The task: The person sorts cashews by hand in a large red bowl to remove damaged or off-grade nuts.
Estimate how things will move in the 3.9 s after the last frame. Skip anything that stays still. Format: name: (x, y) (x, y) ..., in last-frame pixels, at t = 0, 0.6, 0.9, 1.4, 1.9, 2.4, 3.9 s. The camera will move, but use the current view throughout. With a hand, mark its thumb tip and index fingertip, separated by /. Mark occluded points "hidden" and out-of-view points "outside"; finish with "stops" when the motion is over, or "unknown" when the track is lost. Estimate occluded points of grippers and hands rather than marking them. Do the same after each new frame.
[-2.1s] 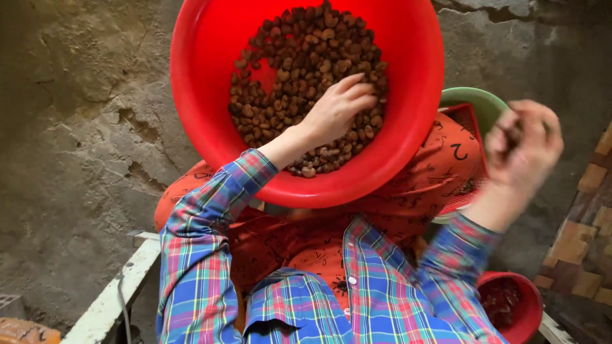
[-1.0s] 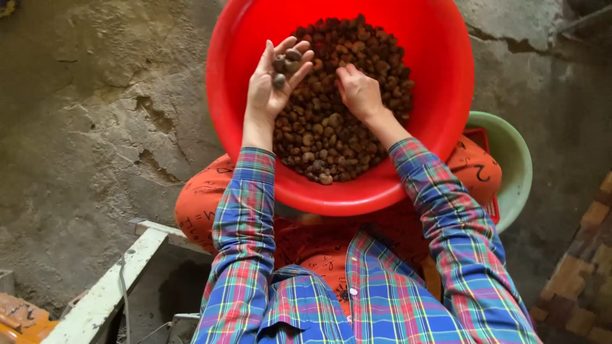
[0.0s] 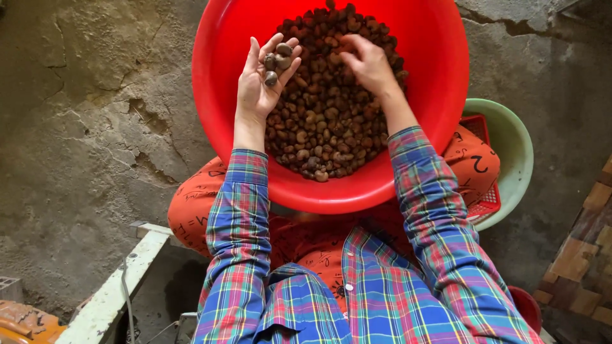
left hand: (248, 43)/(278, 35) (282, 57)/(287, 51) (289, 62)/(289, 53) (294, 64)/(293, 54) (304, 97)/(307, 90) (272, 78)/(278, 64) (295, 56)/(302, 49)
right hand: (341, 56)/(340, 42) (351, 61)/(352, 54) (392, 17)/(390, 17) (334, 85)/(342, 79) (344, 42)/(337, 45) (322, 90)/(323, 83) (352, 71)/(350, 65)

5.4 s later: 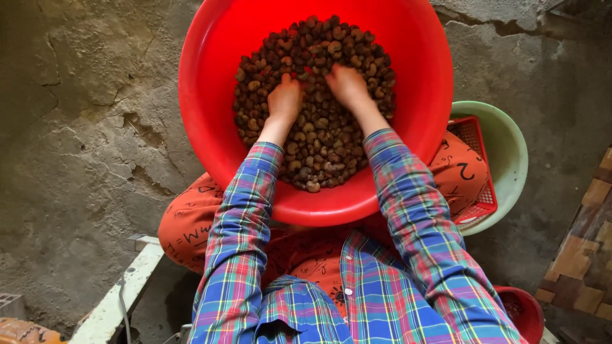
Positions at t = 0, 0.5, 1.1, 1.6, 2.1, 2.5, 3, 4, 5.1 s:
left hand: (301, 91)/(293, 89) (252, 47)/(285, 42) (277, 53)/(289, 39) (306, 62)/(315, 50) (233, 48)/(236, 41) (222, 50)/(219, 43) (230, 45)/(229, 37) (278, 152)/(277, 153) (290, 138)/(296, 141)
right hand: (331, 75)/(333, 77) (377, 29)/(338, 35) (340, 37)/(333, 46) (479, 110)/(483, 85) (476, 111)/(463, 103) (274, 157)/(275, 154) (309, 91)/(309, 90) (347, 52)/(341, 45) (371, 19)/(329, 23)

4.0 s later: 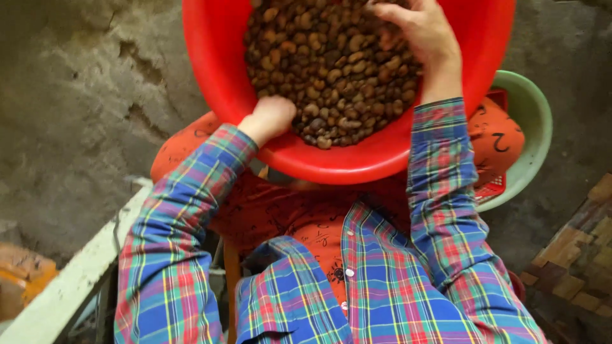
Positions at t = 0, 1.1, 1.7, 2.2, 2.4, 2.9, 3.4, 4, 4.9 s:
handful of grey cashews: hidden (379, 11) (359, 24) (361, 28) (349, 39) hidden hidden hidden (304, 43)
pair of grey cashews: hidden hidden (291, 47) (286, 56) (284, 61) (285, 64) hidden hidden hidden
left hand: (282, 119)/(281, 120) (301, 107)/(306, 110) (285, 32)/(304, 22) (292, 34)/(298, 33) (296, 31)/(295, 45) (292, 24)/(303, 43) (252, 39)/(250, 33) (274, 69)/(273, 67) (277, 27)/(273, 30)
right hand: (380, 11)/(374, 1) outside outside outside/(342, 1) (332, 18)/(330, 26) (313, 14)/(305, 10) (308, 65)/(310, 64) (321, 53)/(330, 50) (288, 49)/(288, 28)

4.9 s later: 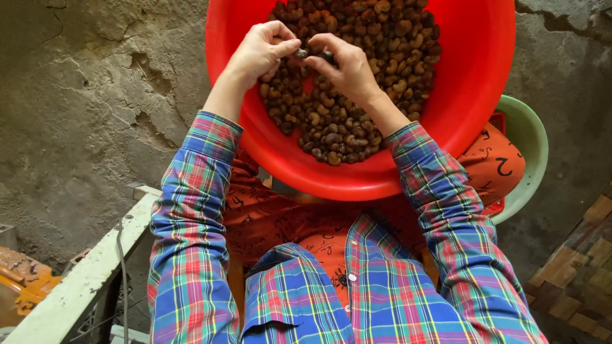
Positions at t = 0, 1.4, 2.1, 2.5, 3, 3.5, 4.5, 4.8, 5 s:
handful of grey cashews: (323, 57) hidden hidden hidden hidden hidden hidden (376, 23) (367, 30)
pale grey cashew: (300, 54) (277, 38) (293, 41) hidden hidden hidden hidden hidden hidden
left hand: (298, 42)/(295, 44) (267, 33)/(279, 38) (282, 30)/(293, 37) (300, 45)/(300, 45) (281, 69)/(285, 65) (293, 116)/(292, 115) (278, 79)/(278, 76) (328, 90)/(328, 58) (294, 45)/(294, 18)
right hand: (308, 62)/(309, 43) (323, 80)/(325, 76) (325, 48)/(328, 51) (305, 50)/(301, 45) (309, 96)/(313, 91) (325, 60)/(336, 65) (321, 66)/(323, 65) outside (356, 6)/(352, 16)

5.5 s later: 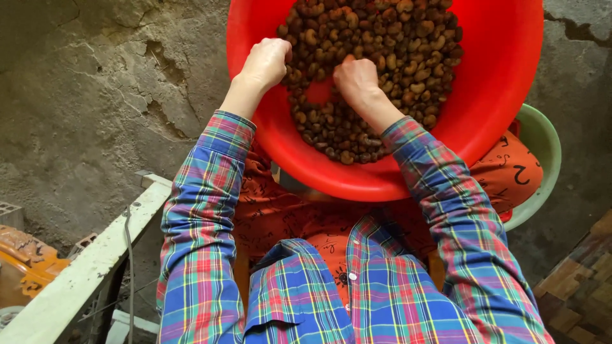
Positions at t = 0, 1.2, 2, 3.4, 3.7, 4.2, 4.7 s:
handful of grey cashews: hidden hidden (364, 60) hidden hidden (366, 48) (349, 63)
left hand: (276, 64)/(286, 61) (302, 110)/(297, 109) (307, 43)/(311, 38) (294, 53)/(303, 35) (284, 67)/(285, 66) (298, 109)/(298, 106) (306, 42)/(312, 30)
right hand: (342, 77)/(345, 77) (349, 60)/(346, 48) (356, 38)/(339, 41) (341, 71)/(342, 71) (328, 76)/(331, 77) (367, 18)/(339, 35) (339, 34)/(329, 38)

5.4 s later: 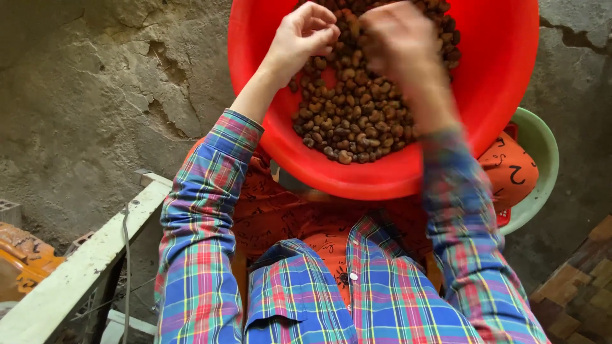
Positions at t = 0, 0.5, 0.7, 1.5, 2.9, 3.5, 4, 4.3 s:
left hand: (330, 39)/(330, 30) (299, 88)/(303, 85) (297, 68)/(302, 66) (300, 87)/(300, 85) (285, 40)/(288, 34) (289, 60)/(295, 58) (297, 80)/(294, 80) (291, 66)/(295, 60)
right hand: (382, 22)/(374, 21) (558, 171)/(567, 166) (478, 118)/(483, 116) (373, 46)/(379, 41) (306, 110)/(304, 108) (380, 21)/(364, 17) (323, 65)/(325, 68) (296, 115)/(302, 116)

